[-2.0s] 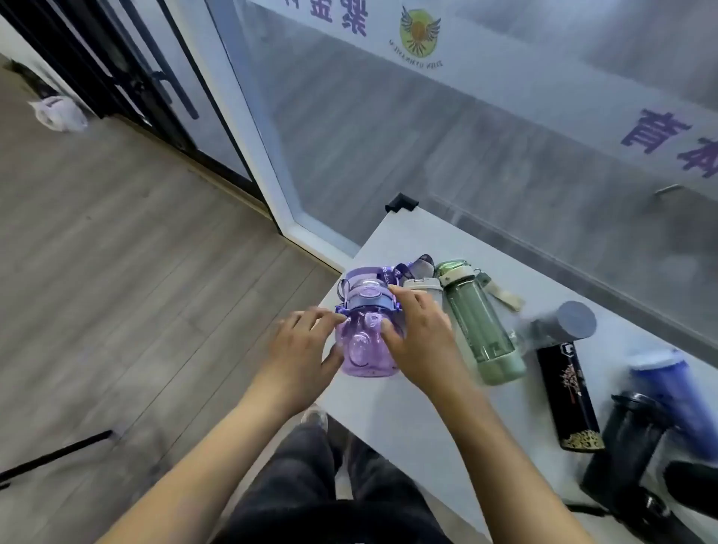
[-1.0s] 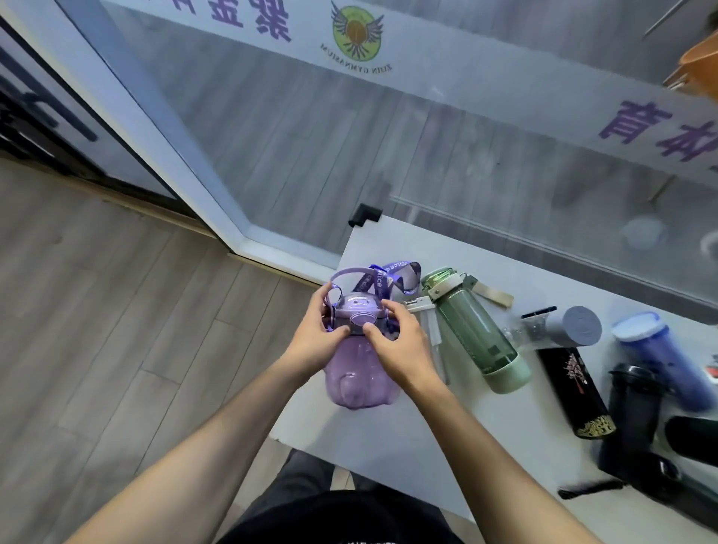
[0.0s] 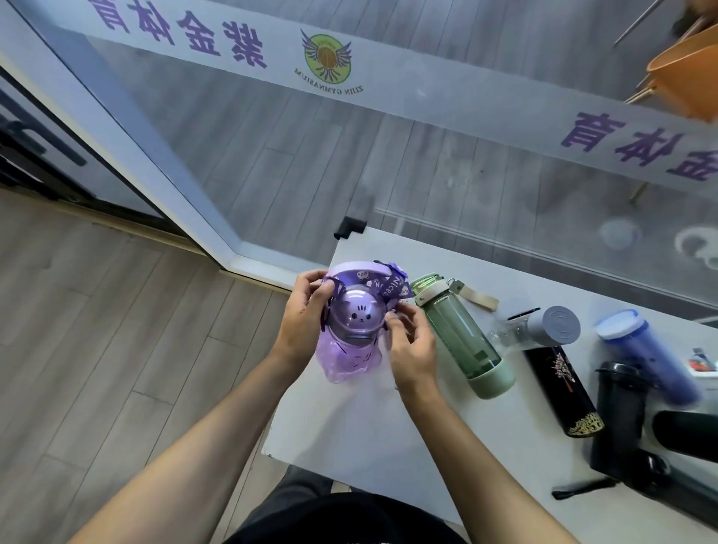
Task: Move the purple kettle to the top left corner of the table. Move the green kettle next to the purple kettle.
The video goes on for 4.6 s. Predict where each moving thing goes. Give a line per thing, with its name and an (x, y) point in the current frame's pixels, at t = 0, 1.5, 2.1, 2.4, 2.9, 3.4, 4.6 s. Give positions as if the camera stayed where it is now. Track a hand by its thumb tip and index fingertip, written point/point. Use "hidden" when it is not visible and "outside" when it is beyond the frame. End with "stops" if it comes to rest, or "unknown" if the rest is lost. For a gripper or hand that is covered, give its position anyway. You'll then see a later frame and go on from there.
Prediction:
purple bear-shaped bottle with strap: (355, 323) (340, 316) (361, 269) (371, 246) (383, 230) stops
green translucent bottle: (462, 335) (462, 335) (462, 335) (462, 335) (462, 335) (462, 335) (463, 318)
left hand: (333, 287)/(333, 279) (321, 299)/(331, 299) (353, 259)/(356, 240) (366, 238)/(373, 218) (379, 221)/(382, 202) (368, 248)/(351, 229) (359, 393)/(368, 333)
right hand: (388, 316)/(389, 308) (344, 315)/(368, 278) (359, 261)/(394, 239) (366, 246)/(402, 222) (378, 233)/(412, 210) (405, 251)/(430, 233) (450, 332)/(485, 300)

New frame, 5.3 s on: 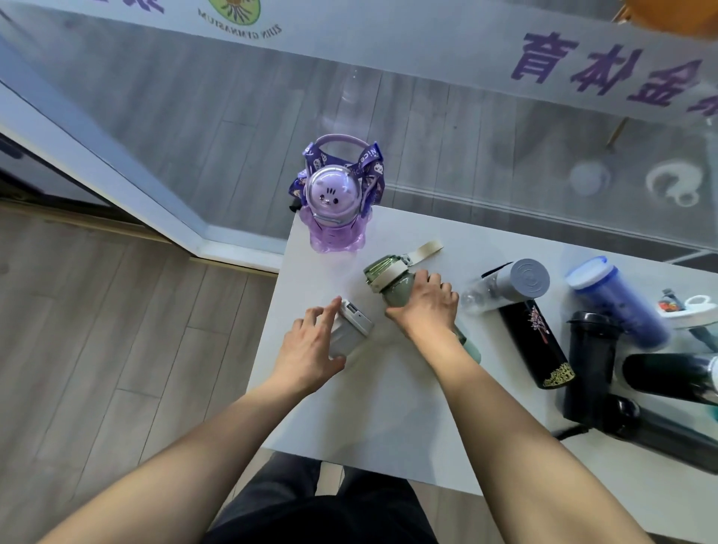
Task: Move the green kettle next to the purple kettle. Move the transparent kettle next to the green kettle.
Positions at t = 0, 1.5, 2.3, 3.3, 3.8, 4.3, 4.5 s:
green translucent bottle: (415, 301) (432, 209) stops
transparent cup with beige lid: (347, 330) (352, 327) (406, 378) (646, 298) (581, 235) (537, 268) (523, 253)
clear bottle with gray lid: (508, 285) (508, 285) (508, 285) (508, 285) (512, 284) (479, 304) (471, 308)
left hand: (342, 358)/(337, 298) (347, 356)/(338, 295) (395, 411)/(396, 352) (540, 320)/(543, 260) (535, 308)/(541, 261) (504, 329)/(497, 277) (494, 333)/(490, 284)
right hand: (386, 306)/(421, 280) (410, 231)/(455, 196) (386, 405)/(417, 348) (621, 318)/(683, 264) (563, 259)/(602, 212) (525, 289)/(554, 242) (508, 277)/(539, 227)

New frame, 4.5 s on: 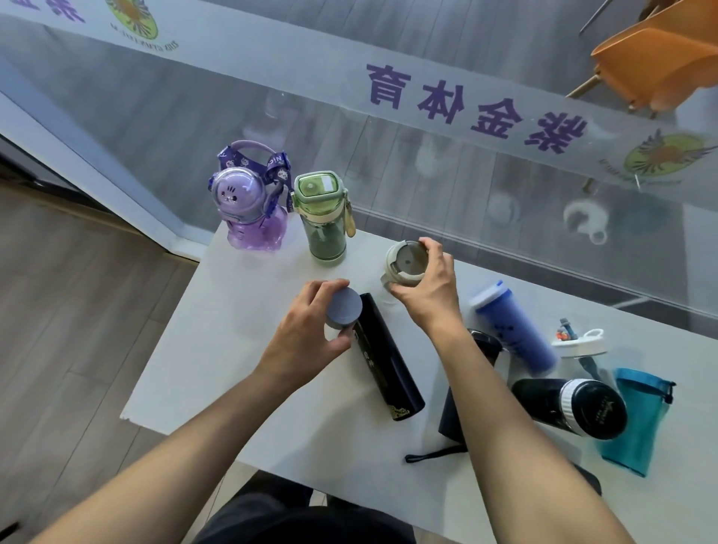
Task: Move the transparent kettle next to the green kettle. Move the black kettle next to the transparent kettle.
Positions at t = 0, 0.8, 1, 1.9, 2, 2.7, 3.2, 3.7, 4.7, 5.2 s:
transparent cup with beige lid: (405, 265) (405, 249) stops
black thermos with gold pattern: (387, 357) (387, 357) (387, 357) (375, 357) (379, 348) (415, 379) (466, 363) (489, 360) (496, 320) (532, 282)
clear bottle with gray lid: (342, 310) (331, 314) (330, 316) (328, 320) (330, 321) (334, 319) stops
periwinkle tumbler with pale lid: (514, 328) (514, 328) (514, 328) (514, 328) (514, 328) (514, 328) (514, 328) (520, 327) (522, 350) (531, 353)
left hand: (347, 332)/(347, 285) (335, 335)/(335, 288) (335, 337)/(334, 286) (332, 341)/(336, 294) (333, 343)/(338, 296) (364, 350)/(371, 301) (446, 378)/(467, 328) (469, 369)/(474, 320) (482, 329)/(484, 282) (520, 287)/(523, 244)
right hand: (386, 286)/(419, 242) (390, 267)/(420, 225) (388, 268)/(428, 222) (352, 332)/(380, 315) (361, 330)/(390, 307) (405, 368)/(447, 348) (484, 372)/(499, 321) (514, 320)/(505, 279) (510, 349)/(501, 304) (517, 356)/(512, 313)

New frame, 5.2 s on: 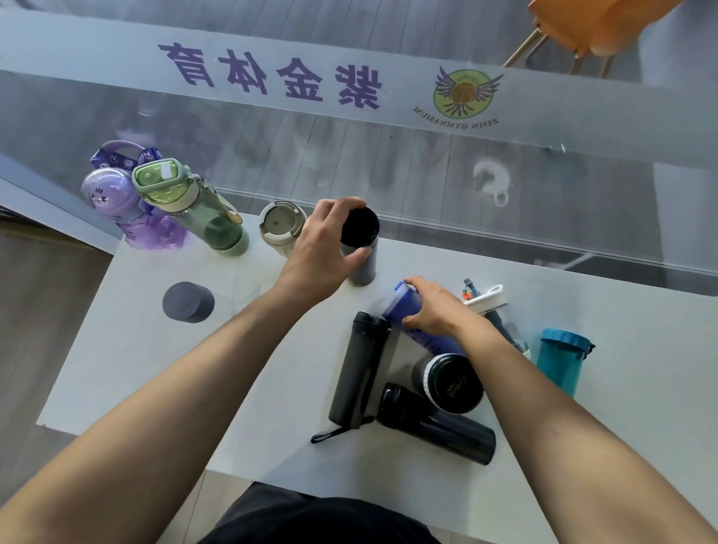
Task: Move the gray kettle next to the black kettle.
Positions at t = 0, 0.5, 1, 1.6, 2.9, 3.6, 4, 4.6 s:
black thermos with gold pattern: (359, 243) (363, 240) (368, 232) (368, 231) stops
clear bottle with gray lid: (193, 303) (193, 303) (193, 303) (193, 303) (197, 304) (315, 344) (449, 296) (468, 259)
left hand: (366, 250)/(362, 207) (291, 221)/(302, 176) (284, 239)/(298, 204) (289, 233)/(300, 197) (208, 325)/(210, 282) (319, 374)/(328, 317) (401, 338)/(401, 278) (406, 335)/(414, 302)
right hand: (407, 322)/(407, 280) (369, 265)/(389, 219) (359, 258)/(373, 222) (357, 256)/(371, 220) (370, 279)/(397, 249) (304, 364)/(322, 325) (417, 319)/(448, 283) (452, 280)/(472, 246)

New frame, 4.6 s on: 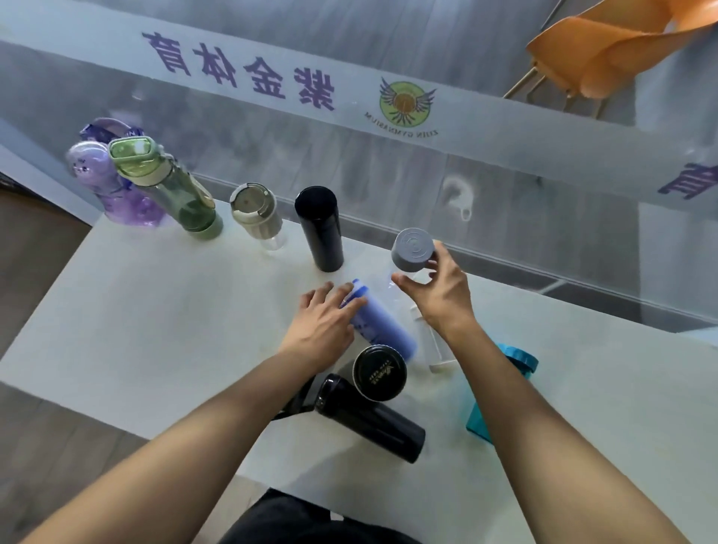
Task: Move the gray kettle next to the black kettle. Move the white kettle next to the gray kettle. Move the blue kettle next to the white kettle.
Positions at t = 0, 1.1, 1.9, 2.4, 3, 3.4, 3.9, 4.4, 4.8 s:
white-lidded bottle with figurine and ring: (435, 342) (437, 322) (465, 279) stops
left hand: (347, 325)/(360, 296) (372, 280)/(388, 240) (373, 299)/(406, 249) (372, 299)/(407, 249) (376, 287)/(405, 246) (396, 309)/(419, 283) (463, 386)/(483, 370) (482, 419)/(483, 397) (483, 429)/(480, 405)
right hand: (393, 277)/(416, 247) (417, 304)/(453, 289) (448, 292)/(485, 263) (448, 296)/(486, 264) (447, 300)/(492, 262) (475, 352)/(513, 330) (513, 418)/(548, 399) (519, 378)/(541, 359) (507, 347)/(525, 354)

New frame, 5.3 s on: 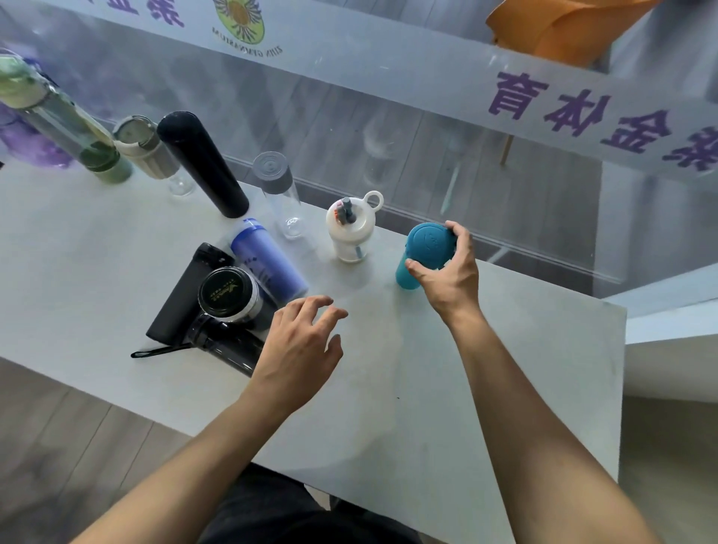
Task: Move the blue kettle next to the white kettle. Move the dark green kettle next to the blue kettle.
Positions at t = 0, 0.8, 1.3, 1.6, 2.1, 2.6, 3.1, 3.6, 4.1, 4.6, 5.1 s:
dark green thermos with white ring: (231, 296) (231, 296) (231, 296) (231, 296) (232, 304) (265, 334) (361, 379) (475, 335) (494, 272) (496, 269) (503, 273)
dark smoky bottle with wrist strap: (230, 345) (230, 345) (230, 345) (230, 345) (240, 360) (225, 375) (280, 360) (369, 345) (415, 331) (417, 333) (429, 337)
left hand: (330, 339)/(337, 318) (309, 338)/(317, 315) (187, 330)/(200, 289) (177, 351)/(195, 310) (185, 360)/(218, 331) (193, 396)/(214, 344) (271, 395)/(289, 333) (374, 375)/(382, 315) (422, 360)/(421, 302) (423, 362)/(421, 304) (439, 367)/(435, 307)
right hand: (407, 262)/(446, 227) (408, 253)/(459, 219) (269, 320)/(291, 265) (206, 335)/(241, 266) (212, 332)/(243, 277) (250, 359)/(284, 313) (340, 388)/(389, 360) (456, 342)/(504, 312) (478, 281)/(517, 243) (481, 276)/(521, 238) (487, 331)/(524, 287)

